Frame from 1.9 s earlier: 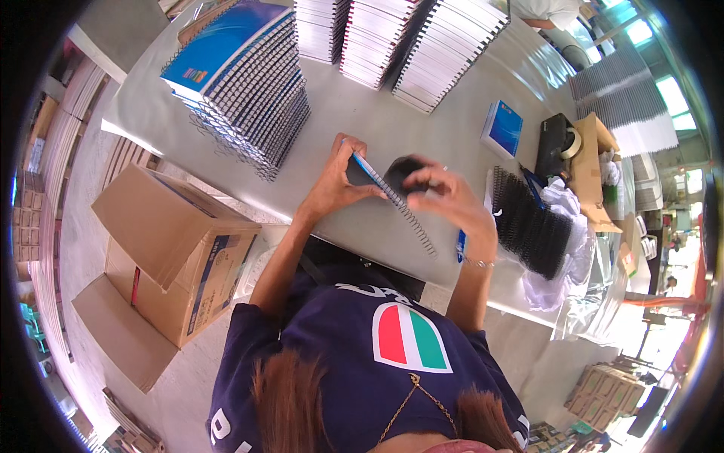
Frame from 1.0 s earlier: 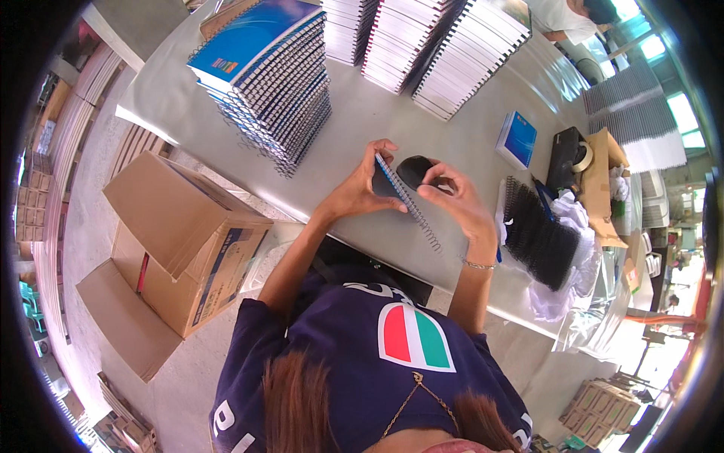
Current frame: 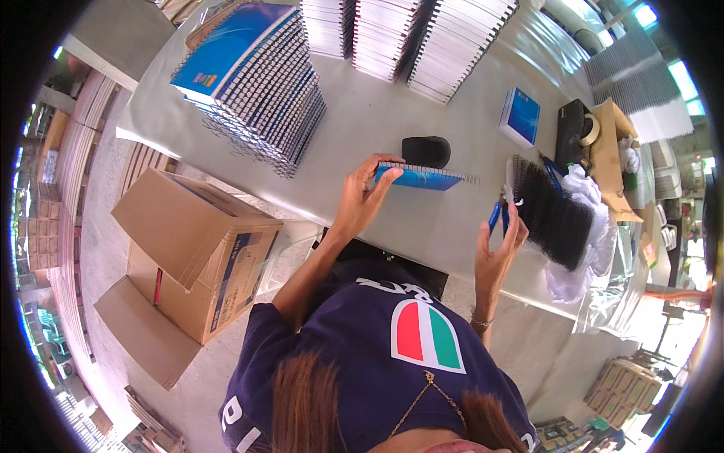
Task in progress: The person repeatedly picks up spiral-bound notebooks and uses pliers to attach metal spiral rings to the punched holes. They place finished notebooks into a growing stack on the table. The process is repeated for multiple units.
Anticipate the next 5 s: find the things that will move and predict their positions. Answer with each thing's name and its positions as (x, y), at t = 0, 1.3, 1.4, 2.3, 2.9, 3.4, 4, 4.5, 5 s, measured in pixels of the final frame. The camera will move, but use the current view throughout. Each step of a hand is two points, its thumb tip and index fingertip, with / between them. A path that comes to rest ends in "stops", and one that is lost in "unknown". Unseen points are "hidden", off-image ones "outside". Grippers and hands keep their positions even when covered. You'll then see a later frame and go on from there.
blue spiral notebook: (419, 178) (430, 177) (421, 179) (169, 22) (220, 53) (228, 54) (221, 59) (231, 35) (231, 35)
blue-handled pliers: (499, 213) (412, 232) (432, 229) (478, 191) (476, 191) (479, 191) (479, 192) (491, 198) (491, 198)
left hand: (398, 174)/(396, 165) (394, 184)/(402, 166) (392, 179)/(395, 160) outside (282, 2)/(289, 20) (299, 20)/(300, 26) (286, 32)/(297, 25) (289, 15)/outside (423, 216)/(451, 159)
right hand: (480, 227)/(511, 203) (426, 228)/(400, 214) (427, 237)/(423, 206) (465, 198)/(476, 178) (463, 200)/(474, 179) (466, 200)/(476, 179) (467, 200)/(477, 179) (485, 182)/(497, 160) (513, 123)/(520, 127)

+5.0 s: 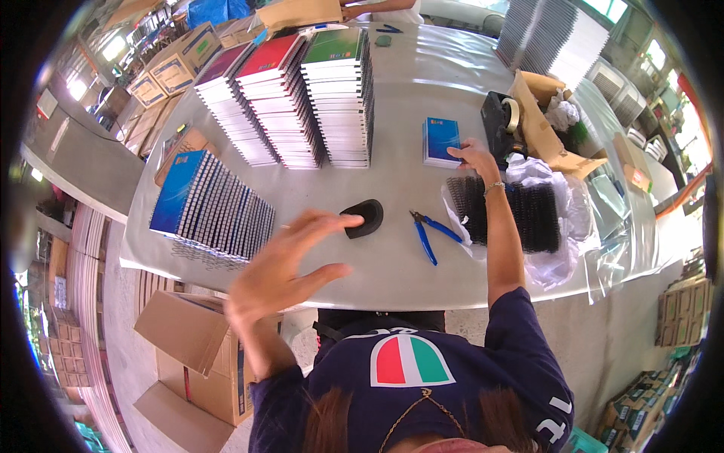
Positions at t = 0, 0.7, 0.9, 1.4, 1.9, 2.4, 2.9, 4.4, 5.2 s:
blue spiral notebook: (442, 139) (397, 204) (380, 245) (360, 244) (350, 253) (355, 253) (356, 250) (343, 242) (343, 243)
left hand: (348, 275)/(354, 222) (378, 226)/(379, 189) (373, 253)/(393, 224) (344, 256)/(360, 236) (389, 260)/(361, 245) (390, 252)/(366, 246) (381, 252)/(360, 243) (362, 247)/(358, 237) (363, 250)/(366, 238)
right hand: (445, 148)/(456, 147) (431, 208)/(425, 190) (403, 255)/(394, 237) (546, 224)/(555, 217) (543, 238)/(553, 230) (545, 236)/(562, 226) (541, 238)/(552, 225) (381, 252)/(383, 250) (384, 264)/(391, 255)

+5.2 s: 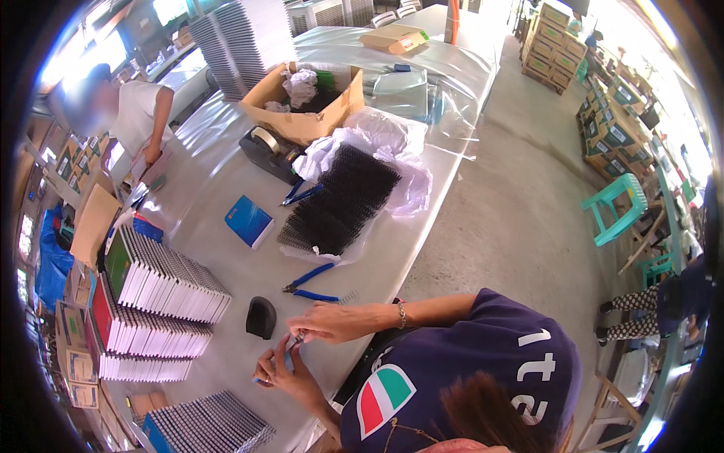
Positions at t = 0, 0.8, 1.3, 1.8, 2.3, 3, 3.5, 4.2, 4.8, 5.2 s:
blue spiral notebook: (279, 360) (282, 357) (281, 360) (273, 368) (270, 367) (273, 364) (274, 368) (274, 364) (278, 346) (280, 348)
black curved rubber pad: (261, 317) (261, 317) (261, 317) (262, 312) (275, 336) (274, 351) (259, 341) (269, 353) (247, 322) (247, 322)
blue-handled pliers: (307, 287) (307, 287) (307, 287) (307, 287) (307, 287) (307, 287) (307, 287) (307, 287) (301, 293) (290, 367)
black spiral coil: (339, 304) (316, 308) (300, 326) (316, 337) (311, 338) (300, 348) (301, 349) (290, 353) (270, 338) (276, 339)
left hand: (295, 348)/(284, 340) (296, 343)/(273, 331) (284, 359)/(262, 371) (292, 359)/(238, 373) (292, 356)/(232, 373) (297, 357)/(236, 366) (302, 358)/(238, 362) (301, 356)/(240, 359) (270, 364)/(264, 362) (276, 363)/(269, 361)
right hand: (310, 343)/(305, 334) (299, 330)/(293, 323) (287, 324)/(276, 315) (282, 323)/(259, 308) (299, 338)/(294, 334) (289, 350)/(286, 343) (287, 347)/(286, 338) (284, 354)/(278, 343) (319, 291)/(300, 271) (310, 356)/(284, 345)

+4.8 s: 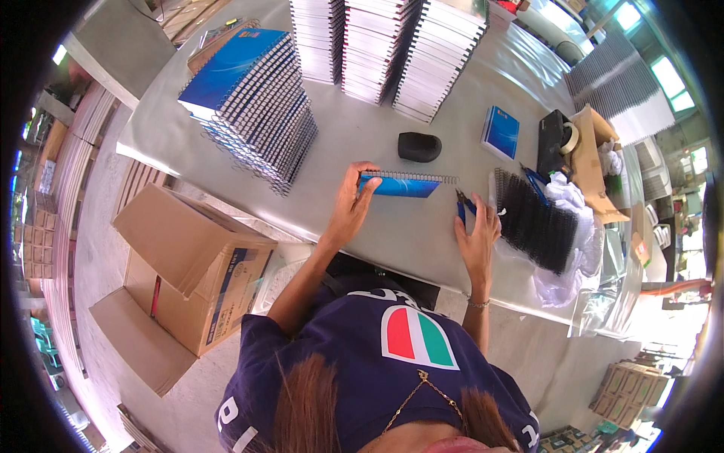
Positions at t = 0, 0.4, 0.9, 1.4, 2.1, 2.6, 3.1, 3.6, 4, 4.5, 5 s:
blue spiral notebook: (399, 186) (399, 189) (403, 184) (404, 179) (373, 139) (204, 54) (223, 62) (225, 61) stops
blue-handled pliers: (465, 206) (414, 216) (382, 215) (385, 217) (443, 188) (440, 192) (440, 191) (438, 190) (440, 189) (438, 189) (446, 192)
black spiral coil: (407, 177) (408, 183) (408, 174) (407, 170) (371, 106) (216, 69) (234, 70) (237, 66) (242, 65) (242, 65) hidden
left hand: (376, 180)/(373, 172) (380, 186)/(377, 177) (373, 184)/(376, 175) (371, 188)/(377, 173) (330, 135)/(329, 122) (152, 66)/(152, 68) (174, 78)/(174, 85) (180, 74)/(182, 80) (162, 63)/(186, 61) (157, 70)/(192, 62) (152, 179)/(172, 127)
right hand: (458, 219)/(475, 198) (409, 228)/(421, 199) (377, 225)/(385, 196) (378, 228)/(385, 200) (439, 196)/(439, 174) (427, 199)/(427, 178) (429, 197)/(430, 175) (430, 195)/(431, 175) (433, 194)/(433, 175) (433, 196)/(433, 176) (497, 149)/(500, 145)

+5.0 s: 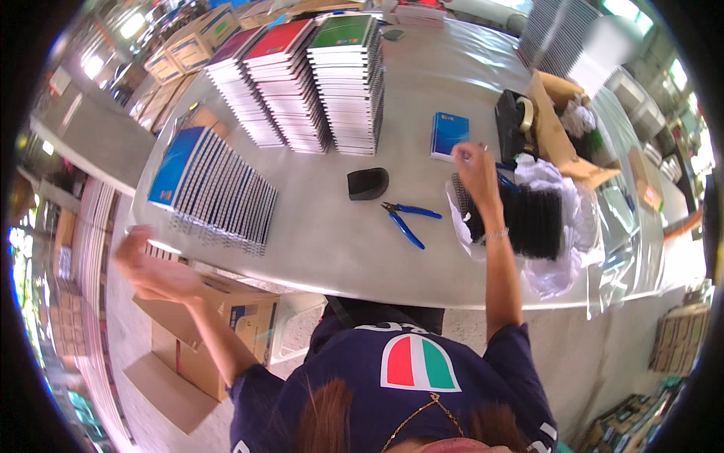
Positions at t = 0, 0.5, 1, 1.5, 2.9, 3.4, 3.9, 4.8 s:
blue spiral notebook: (450, 135) (469, 130) (376, 244) (369, 242) (362, 240) stops
black spiral coil: hidden hidden hidden hidden hidden (548, 222) (439, 254) (438, 257)
left hand: (143, 264)/(151, 226) (385, 207)/(387, 195) (369, 249)/(388, 225) (362, 249)/(379, 238) (390, 245)/(372, 239) (391, 242)/(374, 235) (386, 244)/(377, 231) (380, 242)/(380, 229)
right hand: (452, 155)/(455, 150) (474, 146)/(482, 148) (389, 252)/(383, 234) (556, 244)/(563, 239) (541, 247)/(546, 242) (548, 228)/(554, 228) (401, 239)/(403, 229) (393, 253)/(395, 252)

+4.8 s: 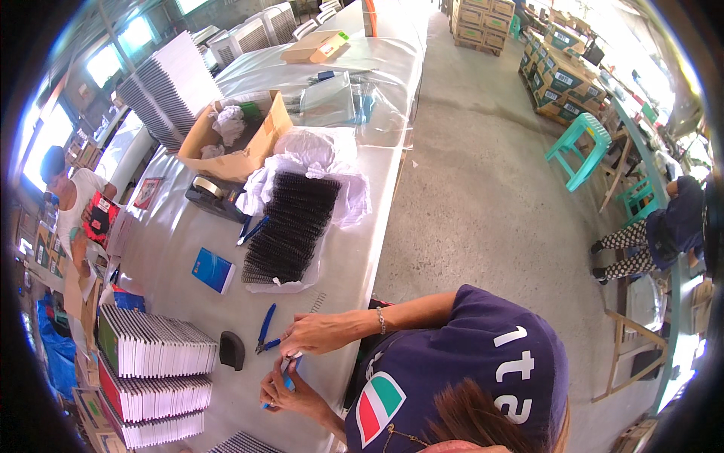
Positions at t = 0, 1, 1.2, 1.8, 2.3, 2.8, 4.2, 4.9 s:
blue spiral notebook: (284, 379) (283, 387) (274, 403) (276, 395) (279, 396) (278, 402) (278, 399) (273, 385)
black curved rubber pad: (232, 350) (232, 350) (230, 348) (271, 363) (286, 376) (287, 391) (266, 393) (248, 389)
black spiral coil: (308, 318) (312, 343) (295, 358) (304, 364) (303, 376) (304, 385) (289, 390) (261, 379)
left hand: (291, 365)/(278, 363) (292, 376)/(270, 393) (287, 392)/(262, 408) (287, 385)/(259, 404) (293, 385)/(262, 401) (297, 386)/(248, 404) (300, 385)/(251, 395) (272, 403)/(266, 397)
right hand: (296, 360)/(297, 358) (275, 359)/(268, 346) (237, 364)/(226, 336) (287, 379)/(273, 363) (300, 376)/(284, 369) (304, 384)/(288, 384) (287, 401)/(268, 391) (295, 351)/(268, 335)

